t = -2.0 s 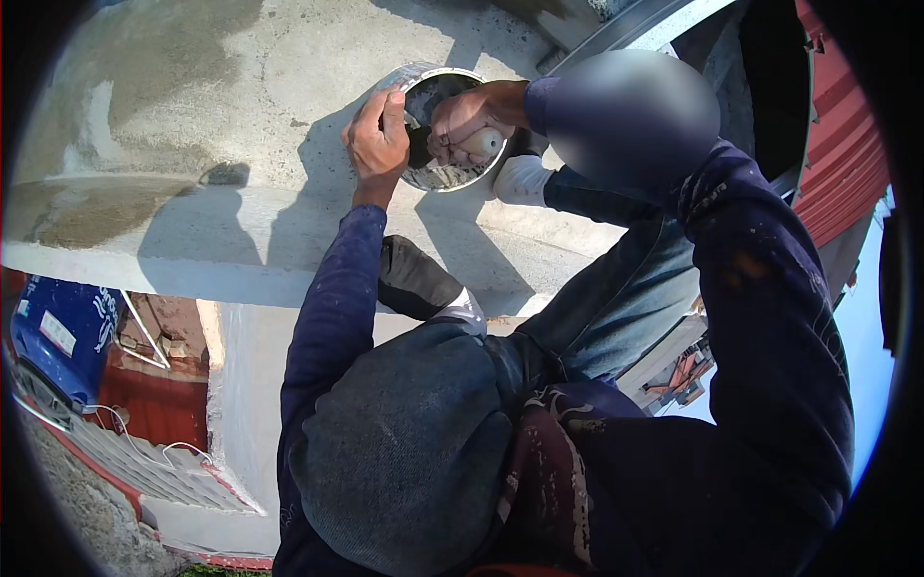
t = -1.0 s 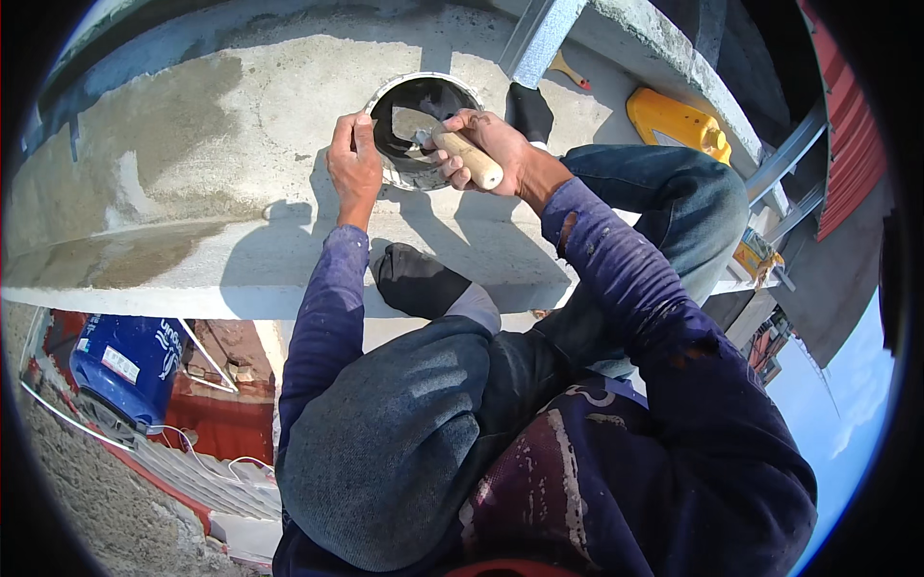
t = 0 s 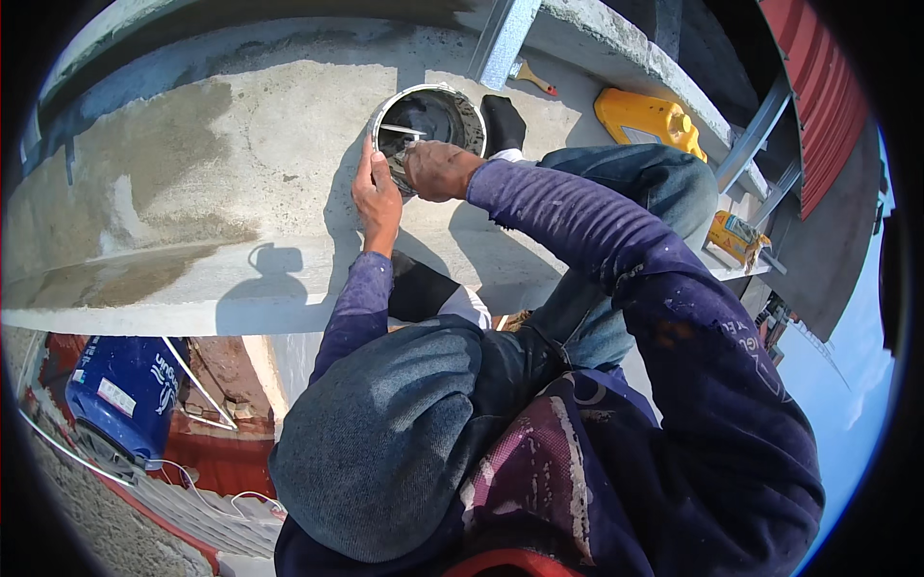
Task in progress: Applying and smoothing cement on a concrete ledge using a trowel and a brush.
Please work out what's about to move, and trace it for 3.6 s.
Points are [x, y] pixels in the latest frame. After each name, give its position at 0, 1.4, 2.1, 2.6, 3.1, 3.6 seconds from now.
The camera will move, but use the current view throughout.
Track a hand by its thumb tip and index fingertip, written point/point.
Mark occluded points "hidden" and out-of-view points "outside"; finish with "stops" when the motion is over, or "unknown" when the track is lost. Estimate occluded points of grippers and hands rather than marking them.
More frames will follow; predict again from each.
wooden-handled trowel: [417, 138] [448, 129] [453, 138] [441, 150] [439, 159] [448, 114]
left hand: [381, 151]/[373, 134] [396, 163]/[376, 137] stops
right hand: [419, 175]/[420, 165] [436, 171]/[445, 166] [451, 173]/[455, 165] [440, 186]/[450, 181] [462, 175]/[471, 176] [448, 154]/[456, 149]

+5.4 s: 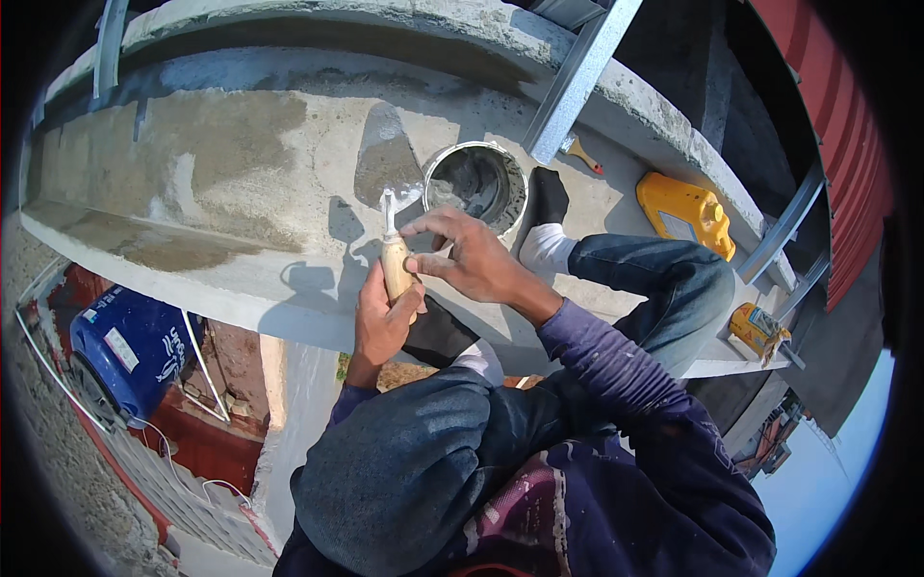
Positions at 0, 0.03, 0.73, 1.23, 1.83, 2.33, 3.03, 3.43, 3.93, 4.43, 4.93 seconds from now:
wooden-handled trowel: [388, 205] [378, 202] [355, 226] [482, 110] [527, 90] [511, 99] stops
paintbrush with yellow and orange handle: [580, 151] [580, 151] [572, 156] [576, 153] [628, 168] [500, 201] [454, 177] [455, 193] [459, 196] [467, 166] [452, 181]
left hand: [421, 284]/[414, 264] [408, 280]/[400, 263] [360, 276]/[343, 266] [452, 110]/[460, 100] [513, 83]/[537, 53] [397, 223]/[388, 201] [444, 220]/[426, 192] [440, 221]/[426, 188] [444, 222]/[426, 183] [408, 228]/[386, 202] [382, 271]/[370, 252]
right hand: [418, 265]/[421, 238] [432, 248]/[435, 227] [577, 148]/[572, 155] [592, 148]/[589, 153] [641, 164]/[642, 165] [507, 218]/[506, 206] [463, 180]/[459, 171] [464, 192]/[458, 186] [464, 191]/[459, 186] [466, 179]/[465, 175] [461, 191]/[456, 185]

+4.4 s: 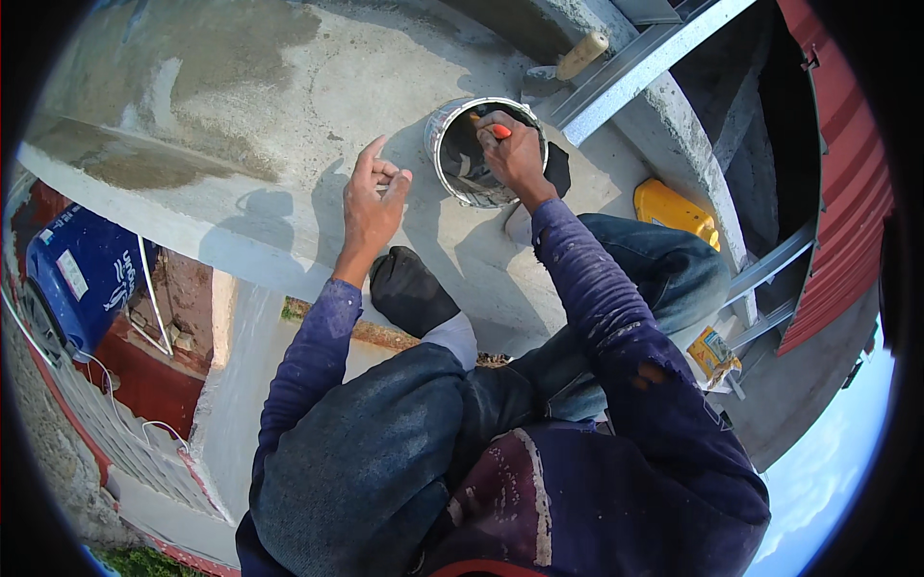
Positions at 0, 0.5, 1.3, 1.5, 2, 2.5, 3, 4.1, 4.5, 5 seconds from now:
paintbrush with yellow and orange handle: [484, 124] [465, 132] [488, 134] [477, 142] [530, 178] [453, 125] [254, 118] [303, 118] [260, 151] [305, 145]
left hand: [407, 175]/[388, 142] [370, 217]/[360, 194] [390, 210]/[385, 187] [397, 201]/[390, 179] [475, 224]/[476, 219] [369, 187]/[357, 170] [193, 209]/[168, 209] [199, 204]/[173, 206] stops
right hand: [480, 137]/[478, 133] [471, 149]/[466, 141] [485, 140]/[484, 133] [479, 142]/[480, 136] [556, 185]/[550, 177] [504, 138]/[480, 123] [247, 125]/[246, 114] [286, 125]/[285, 118] [268, 154]/[257, 149] [319, 164]/[313, 161]

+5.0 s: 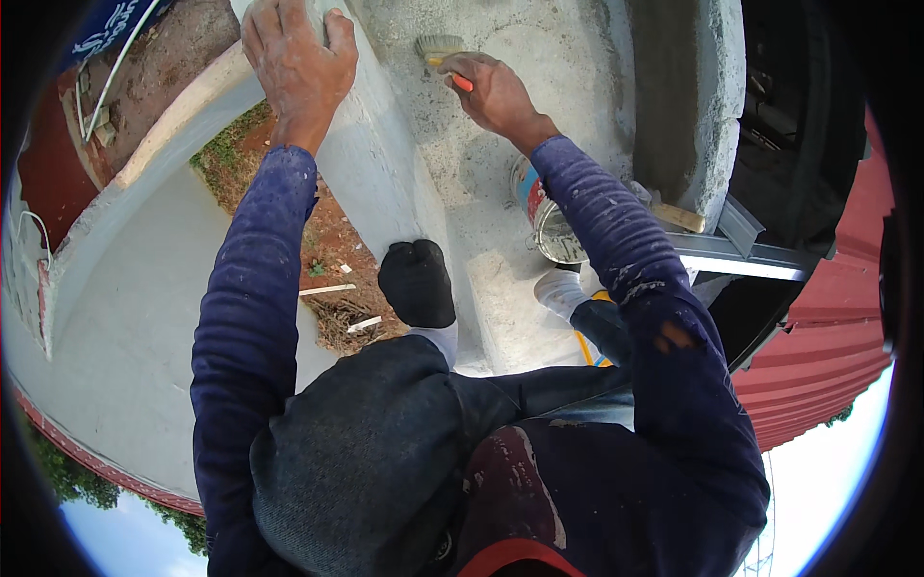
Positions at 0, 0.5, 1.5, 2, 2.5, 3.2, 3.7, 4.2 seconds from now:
small cement bucket: [549, 216] [549, 216] [585, 191] [362, 109] [336, 151] [375, 170] [434, 162] [446, 153]
wooden-handled trowel: [661, 211] [661, 211] [763, 200] [551, 347] [412, 197] [475, 137] [468, 139] [492, 157]
paintbrush with yellow and orange handle: [443, 62] [537, 116] [527, 121] stops
left hand: [328, 18]/outside [371, 33]/[363, 3] [559, 192]/[582, 135] [230, 186]/[207, 52] [209, 190]/[198, 97] [271, 163]/[342, 42] [359, 141]/[437, 37] [407, 124]/[460, 27]
right hand: [455, 96]/[449, 87] [526, 144]/[528, 131] [726, 195]/[729, 199] [525, 308]/[493, 308] [336, 185]/[360, 193] [450, 211]/[457, 146] [466, 207]/[467, 179] [468, 224]/[475, 202]

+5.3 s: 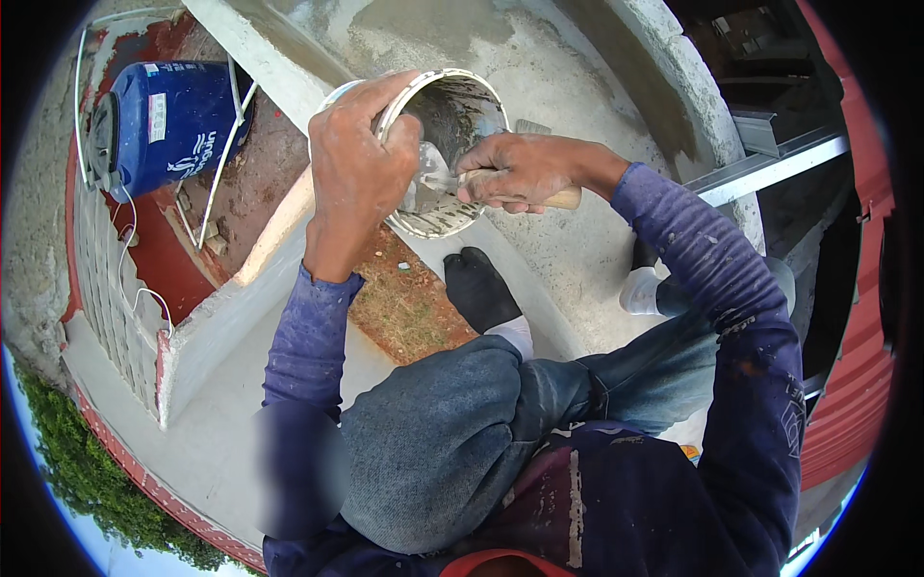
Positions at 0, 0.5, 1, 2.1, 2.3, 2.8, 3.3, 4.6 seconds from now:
small cement bucket: [433, 150] [305, 184] [318, 276] [463, 184] [570, 142] [629, 188] stops
wooden-handled trowel: [459, 183] [419, 121] [457, 92] [570, 43] [681, 145] [641, 200] [522, 150] [424, 76]
paintbrush with yellow and orange handle: [531, 131] [531, 131] [531, 131] [531, 131] [531, 131] [531, 131] [531, 131] [512, 129]
left hand: [395, 120]/[411, 77] [242, 220]/[228, 190] [259, 311]/[242, 286] [352, 199]/[343, 147] [496, 120]/[503, 82] [601, 149]/[605, 134] [535, 192]/[535, 184] [452, 119]/[441, 122]
right hand: [468, 196]/[470, 202] [464, 157]/[497, 158] [470, 126]/[477, 104] [585, 106]/[590, 93] [703, 195]/[690, 181] [635, 216]/[647, 222] [527, 210]/[540, 187] [494, 88]/[496, 100]

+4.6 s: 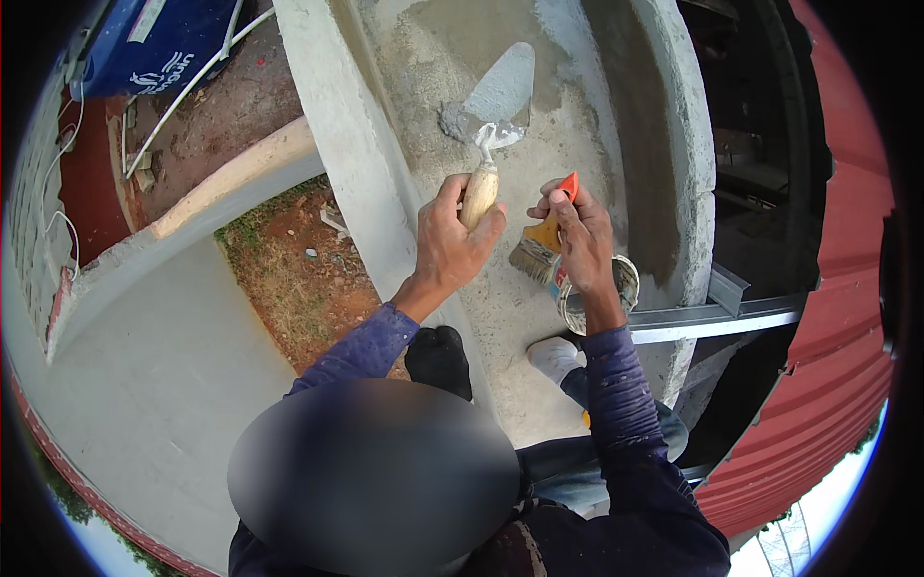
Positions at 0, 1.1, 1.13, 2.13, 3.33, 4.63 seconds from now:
wooden-handled trowel: [488, 136] [352, 35] [352, 34] [351, 17] [352, 64] [354, 70]
paintbrush with yellow and orange handle: [546, 234] [439, 70] [437, 68] [465, 7] [427, 194] [438, 144]
left hand: [498, 202]/[478, 193] [375, 54]/[353, 42] [375, 54]/[353, 42] [375, 59]/[354, 47] [373, 55]/[344, 32] [379, 52]/[356, 33]
right hand: [554, 190]/[545, 197] [445, 63]/[440, 55] [443, 59]/[438, 51] [464, 1]/[470, 2] [428, 204]/[435, 197] [446, 138]/[447, 137]

